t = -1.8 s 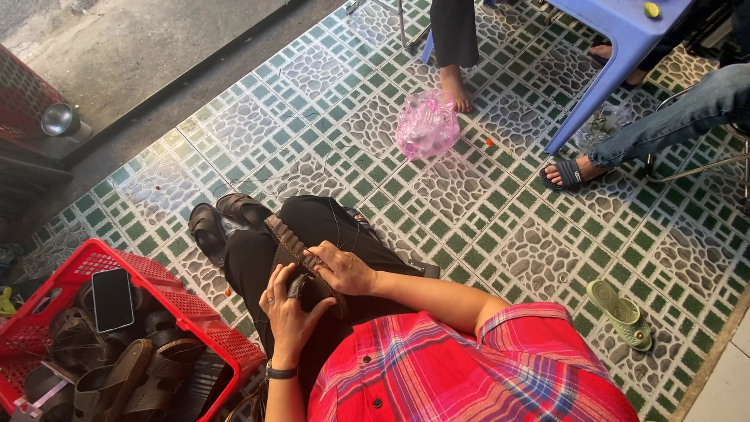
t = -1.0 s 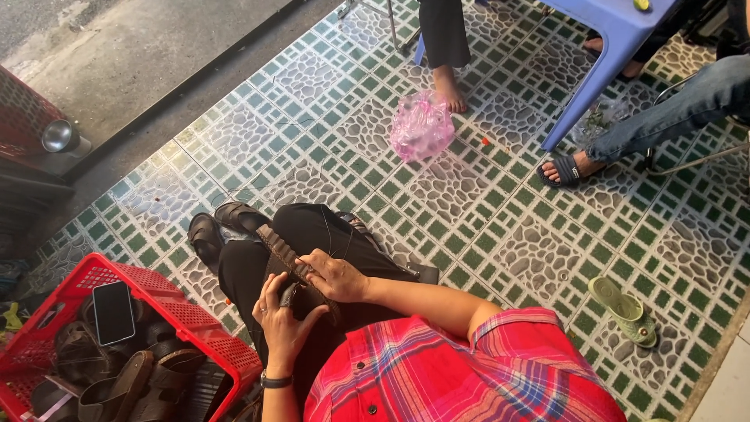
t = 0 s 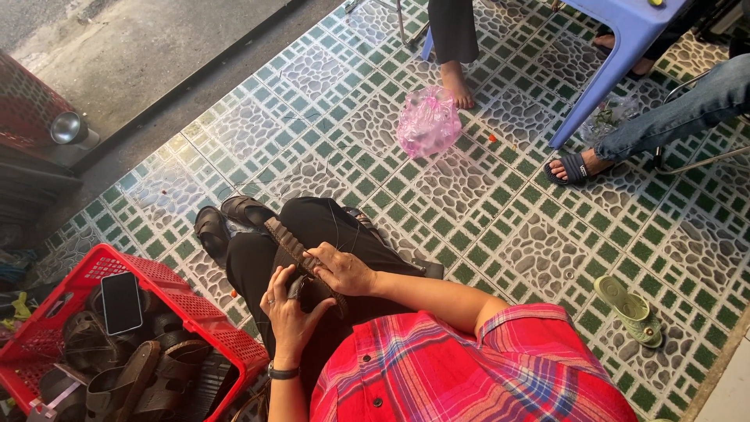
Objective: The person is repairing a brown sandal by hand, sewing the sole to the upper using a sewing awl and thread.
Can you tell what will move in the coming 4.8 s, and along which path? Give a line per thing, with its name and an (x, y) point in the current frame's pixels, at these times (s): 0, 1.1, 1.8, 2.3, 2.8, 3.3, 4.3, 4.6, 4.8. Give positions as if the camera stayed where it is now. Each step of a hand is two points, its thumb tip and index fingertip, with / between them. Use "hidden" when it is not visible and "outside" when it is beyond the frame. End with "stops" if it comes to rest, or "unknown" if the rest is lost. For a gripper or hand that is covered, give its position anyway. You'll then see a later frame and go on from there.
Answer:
right hand: (317, 270)/(306, 254) (317, 270)/(307, 254) (318, 269)/(307, 253) (315, 271)/(305, 254) (315, 270)/(305, 254) (317, 271)/(305, 257) (358, 275)/(342, 270) (353, 277)/(339, 280) (350, 278)/(337, 281)

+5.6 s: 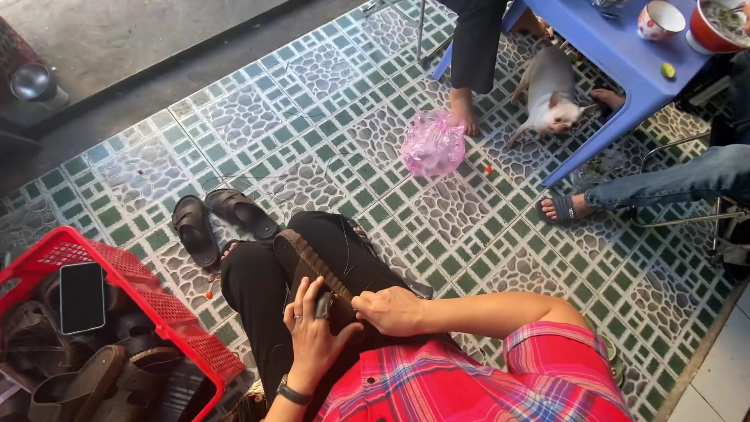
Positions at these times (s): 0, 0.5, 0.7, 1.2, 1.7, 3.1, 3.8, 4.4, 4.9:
left hand: (361, 324)/(329, 290) (329, 329)/(328, 318) (344, 340)/(341, 333) (337, 355)/(333, 333) (363, 332)/(354, 330) (246, 381)/(240, 357) (358, 334)/(340, 288) (360, 337)/(337, 293) (365, 340)/(359, 311)
right hand: (358, 316)/(362, 308) (357, 314)/(359, 304) (364, 313)/(361, 304) (361, 314)/(356, 306) (352, 309)/(350, 308) (635, 119)/(622, 96) (522, 225)/(524, 209) (373, 325)/(355, 298) (375, 330)/(371, 326)

